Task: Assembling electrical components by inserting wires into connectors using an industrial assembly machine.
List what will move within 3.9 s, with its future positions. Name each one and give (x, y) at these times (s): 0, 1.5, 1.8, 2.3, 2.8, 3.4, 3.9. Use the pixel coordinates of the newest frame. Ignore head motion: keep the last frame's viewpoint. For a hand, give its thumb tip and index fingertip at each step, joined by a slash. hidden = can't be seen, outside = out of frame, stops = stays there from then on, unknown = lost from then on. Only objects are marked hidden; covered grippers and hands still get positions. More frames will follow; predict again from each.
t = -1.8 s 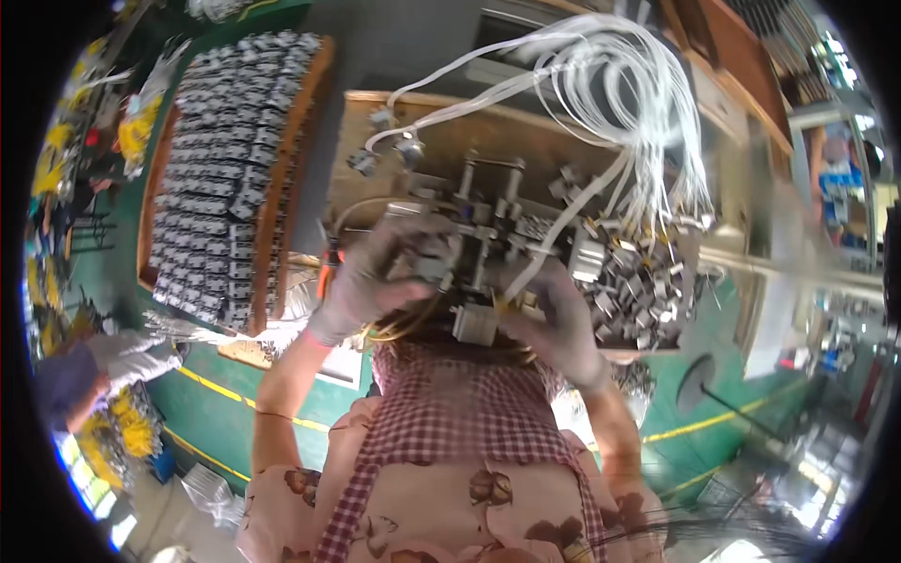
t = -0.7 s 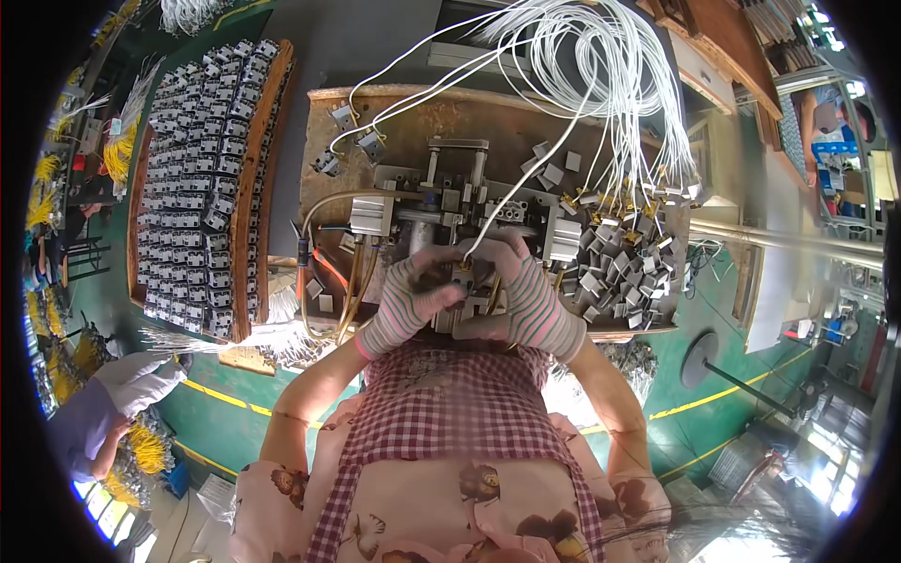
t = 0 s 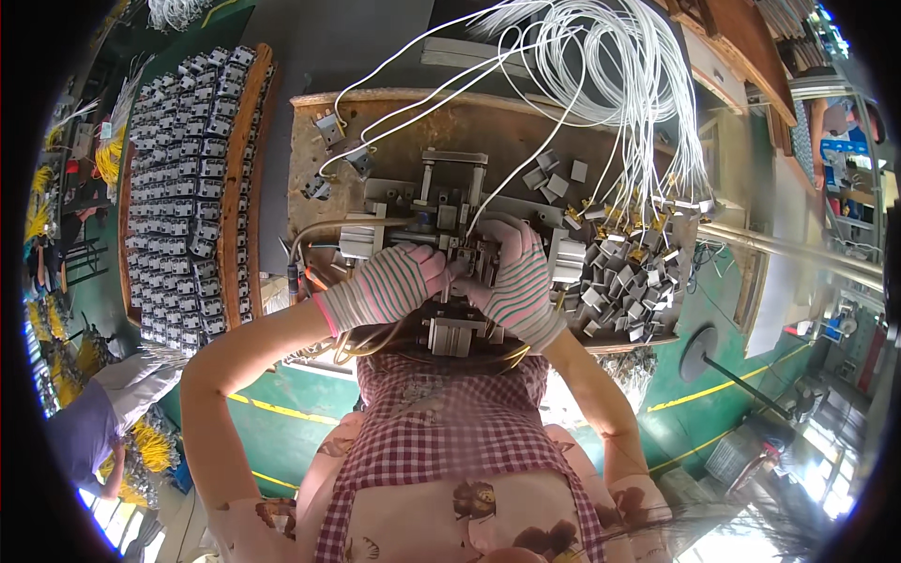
gray connector housing: hidden hidden hidden (161, 164) (461, 301) (456, 300) (459, 267)
white wire with yellow terminal: hidden hidden hidden (566, 178) (540, 208) (531, 198) (517, 166)
left hand: (427, 287)/(458, 263) (134, 139)/(134, 136) (138, 128)/(137, 123) (129, 193)/(155, 129) (472, 351)/(477, 238) (463, 328)/(457, 264) (440, 294)/(457, 265)
right hand: (460, 281)/(482, 224) (546, 296)/(547, 277) (571, 300)/(581, 287) (518, 331)/(527, 271) (470, 325)/(490, 270) (461, 340)/(470, 279) (462, 282)/(469, 232)

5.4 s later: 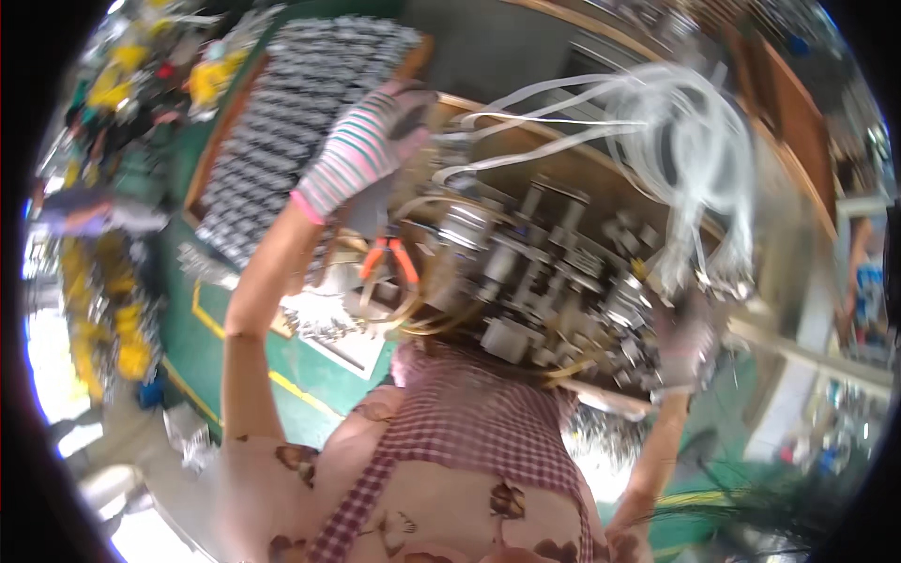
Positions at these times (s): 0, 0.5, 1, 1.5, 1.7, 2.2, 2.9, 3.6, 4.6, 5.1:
gray connector housing: hidden hidden (273, 44) (515, 290) (538, 307) (528, 303) (536, 297) (531, 280) (476, 150) hidden
white wire with yellow terminal: hidden hidden hidden (647, 244) (628, 238) (628, 228) (615, 216) (596, 207) (557, 141) hidden
left hand: (421, 132)/(431, 94) (262, 53)/(264, 57) (264, 39)/(261, 35) (510, 323)/(524, 263) (532, 347)/(550, 264) (524, 342)/(547, 260) (529, 311)/(531, 276) (499, 298)/(522, 281) (487, 172)/(483, 140) (281, 40)/(278, 47)
right hand: (660, 299)/(689, 279) (630, 353)/(635, 330) (625, 353)/(635, 338) (566, 335)/(586, 299) (542, 326)/(571, 288) (535, 323)/(567, 284) (524, 339)/(555, 279) (528, 286)/(573, 240) (626, 319)/(633, 287) (640, 329)/(643, 324)

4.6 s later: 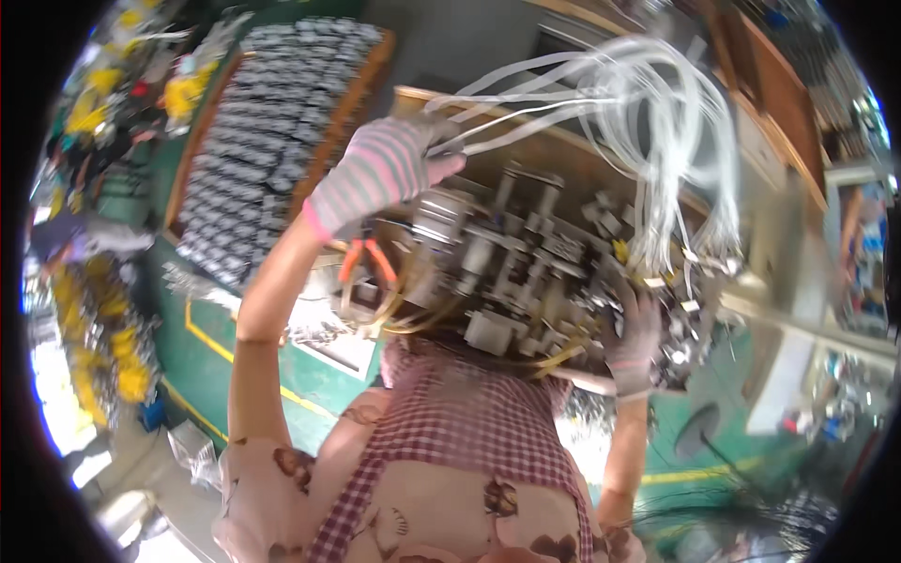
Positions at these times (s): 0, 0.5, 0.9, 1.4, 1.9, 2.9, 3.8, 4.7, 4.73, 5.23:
gray connector housing: hidden hidden (249, 47) (315, 141) (518, 278) (519, 280) (512, 280) hidden hidden hidden
white wire with yellow terminal: hidden hidden hidden (623, 198) (588, 197) (573, 189) (570, 197) hidden hidden hidden
left hand: (458, 165)/(452, 132) (248, 49)/(246, 56) (258, 55)/(252, 53) (295, 163)/(330, 108) (511, 329)/(527, 237) (519, 289)/(514, 259) (478, 287)/(509, 272) (291, 54)/(288, 44) (268, 57)/(267, 49) (252, 34)/(255, 37)
right hand: (614, 306)/(618, 273) (628, 315)/(631, 311) (626, 318)/(635, 309) (573, 326)/(589, 277) (519, 302)/(545, 262) (504, 317)/(533, 257) (631, 270)/(649, 261) (653, 321)/(667, 300) (654, 318)/(666, 297) (614, 322)/(612, 301)

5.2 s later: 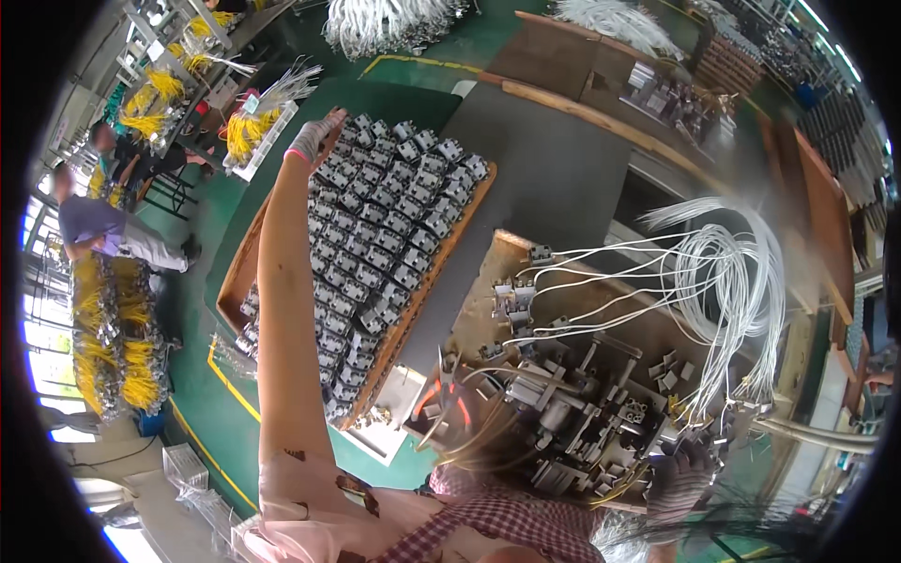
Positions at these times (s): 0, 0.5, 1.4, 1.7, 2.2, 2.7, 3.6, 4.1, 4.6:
gray connector housing: hidden (316, 125) (405, 221) (468, 313) (474, 304) (468, 310) (584, 442) (571, 455) (590, 435)
white wire with yellow terminal: hidden hidden hidden hidden hidden hidden (677, 391) (668, 379) (659, 366)
left hand: (337, 112)/(339, 115) (328, 120)/(319, 112) (413, 232)/(408, 201) (477, 319)/(455, 303) (449, 329)/(480, 299) (457, 323)/(476, 294) (580, 470)/(596, 404) (580, 485)/(592, 418) (587, 450)/(584, 411)
right hand: (658, 465)/(660, 449) (663, 461)/(665, 452) (660, 460)/(662, 445) (658, 464)/(663, 448) (659, 463)/(665, 444) (664, 461)/(669, 445) (595, 467)/(620, 435) (584, 468)/(612, 428) (577, 456)/(608, 416)

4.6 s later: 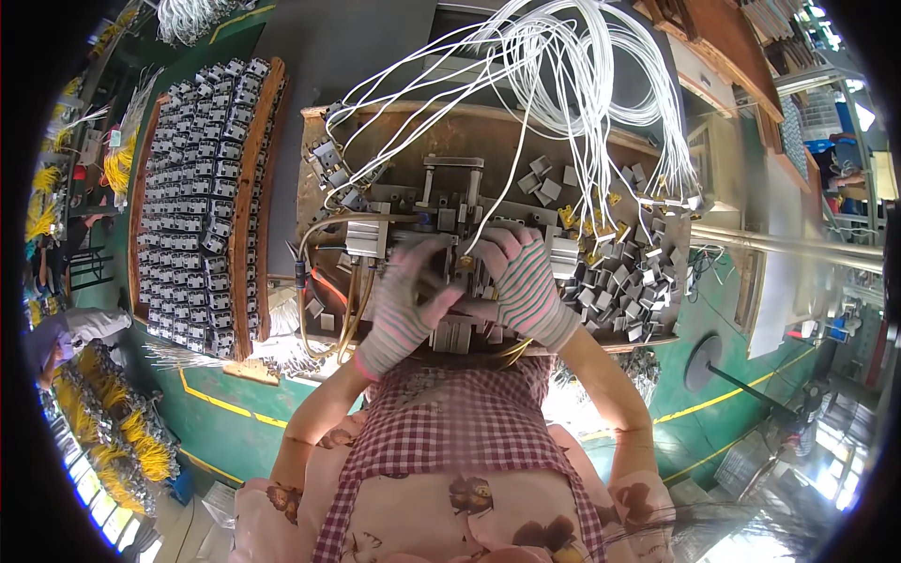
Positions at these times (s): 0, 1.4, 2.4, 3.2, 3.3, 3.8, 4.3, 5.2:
gray connector housing: (462, 273) (426, 204) hidden hidden hidden hidden hidden hidden
white wire with yellow terminal: (512, 170) (492, 128) hidden hidden hidden hidden hidden hidden
gray connector housing: hidden hidden (148, 310) (347, 280) (363, 283) (439, 307) (445, 309) (449, 293)
white wire with yellow terminal: hidden hidden hidden hidden hidden hidden (629, 214) (518, 183)
left hand: (461, 291)/(446, 248) (438, 214)/(436, 203) (143, 296)/(138, 286) (333, 309)/(343, 239) (356, 315)/(363, 237) (449, 334)/(436, 282) (451, 334)/(452, 274) (453, 318)/(464, 249)
right hand: (464, 304)/(470, 244) (583, 216)/(600, 210) (594, 320)/(587, 287) (591, 313)/(575, 287) (587, 311)/(573, 286) (599, 307)/(598, 284) (662, 286)/(640, 265) (463, 310)/(482, 271)

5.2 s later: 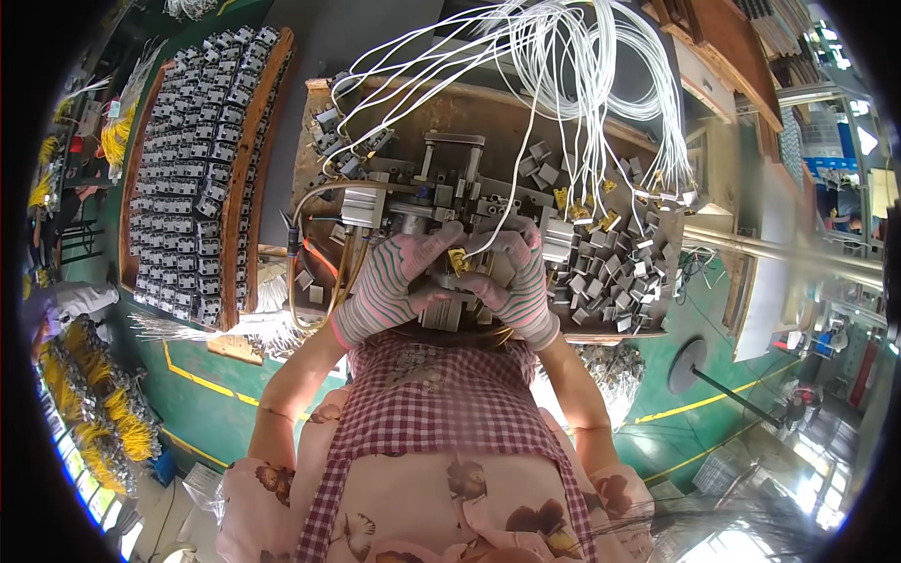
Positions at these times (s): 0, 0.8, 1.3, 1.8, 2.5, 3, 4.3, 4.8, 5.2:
gray connector housing: (442, 267) (454, 255) (452, 242) (452, 245) hidden hidden hidden hidden hidden
white wire with yellow terminal: (518, 162) (500, 154) (504, 151) (502, 156) (405, 88) hidden hidden hidden hidden
gray connector housing: hidden hidden hidden hidden hidden (138, 259) (443, 258) (446, 248) (459, 254)
left hand: (444, 294)/(461, 223) (458, 269)/(446, 231) (417, 265)/(449, 242) (422, 262)/(445, 236) (348, 146)/(345, 124) (141, 248)/(136, 247) (465, 299)/(457, 221) (458, 272)/(451, 214) (461, 260)/(456, 225)
right hand: (455, 284)/(477, 246) (455, 287)/(466, 226) (450, 262)/(480, 204) (492, 240)/(504, 207) (588, 202)/(602, 193) (596, 249)/(591, 236) (458, 272)/(479, 224) (459, 254)/(468, 219) (458, 288)/(467, 223)

